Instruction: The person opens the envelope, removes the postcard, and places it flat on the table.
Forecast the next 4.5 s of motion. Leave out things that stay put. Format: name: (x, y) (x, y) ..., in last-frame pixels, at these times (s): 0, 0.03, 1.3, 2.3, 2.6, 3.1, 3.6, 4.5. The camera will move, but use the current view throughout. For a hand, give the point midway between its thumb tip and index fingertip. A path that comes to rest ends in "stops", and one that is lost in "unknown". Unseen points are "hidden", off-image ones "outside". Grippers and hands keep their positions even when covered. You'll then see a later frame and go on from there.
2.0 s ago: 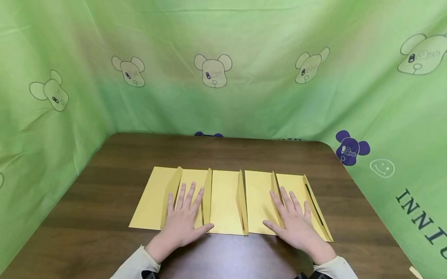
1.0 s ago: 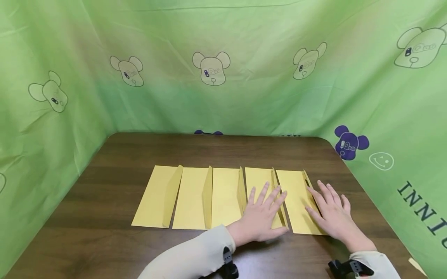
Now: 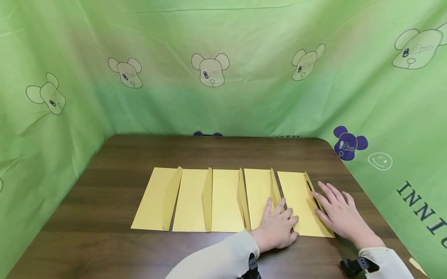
right hand: (326, 201) (326, 201) (336, 204) (331, 202) stops

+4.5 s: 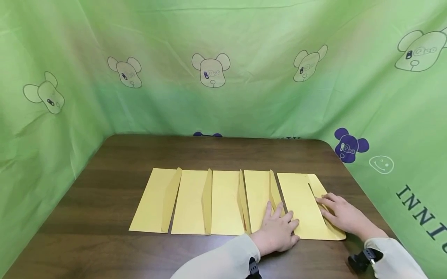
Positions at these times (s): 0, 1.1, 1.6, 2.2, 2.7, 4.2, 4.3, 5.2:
right hand: (329, 206) (325, 203) (325, 193) (322, 195) (323, 193) (325, 192) stops

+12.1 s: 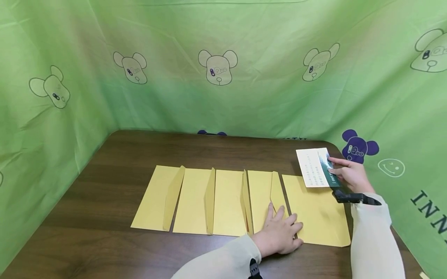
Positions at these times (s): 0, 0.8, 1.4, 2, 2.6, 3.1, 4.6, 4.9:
green and white postcard: (318, 167) (302, 155) (299, 157) (299, 161) stops
left hand: (317, 234) (317, 233) (317, 232) (316, 232) (316, 233) (315, 234) (306, 218) (293, 211)
right hand: (337, 164) (324, 154) (323, 154) (324, 157) (328, 154) (330, 153) (319, 170) (311, 178)

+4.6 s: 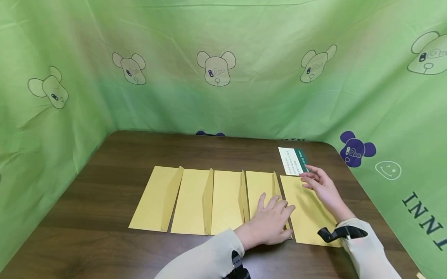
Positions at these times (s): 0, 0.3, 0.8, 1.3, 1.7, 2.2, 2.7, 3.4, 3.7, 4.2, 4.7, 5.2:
left hand: (304, 218) (292, 212) (276, 209) (272, 214) stops
right hand: (317, 171) (309, 179) (295, 194) (286, 204) (283, 210) (291, 211) (300, 211) (300, 211) (299, 212) (297, 209) stops

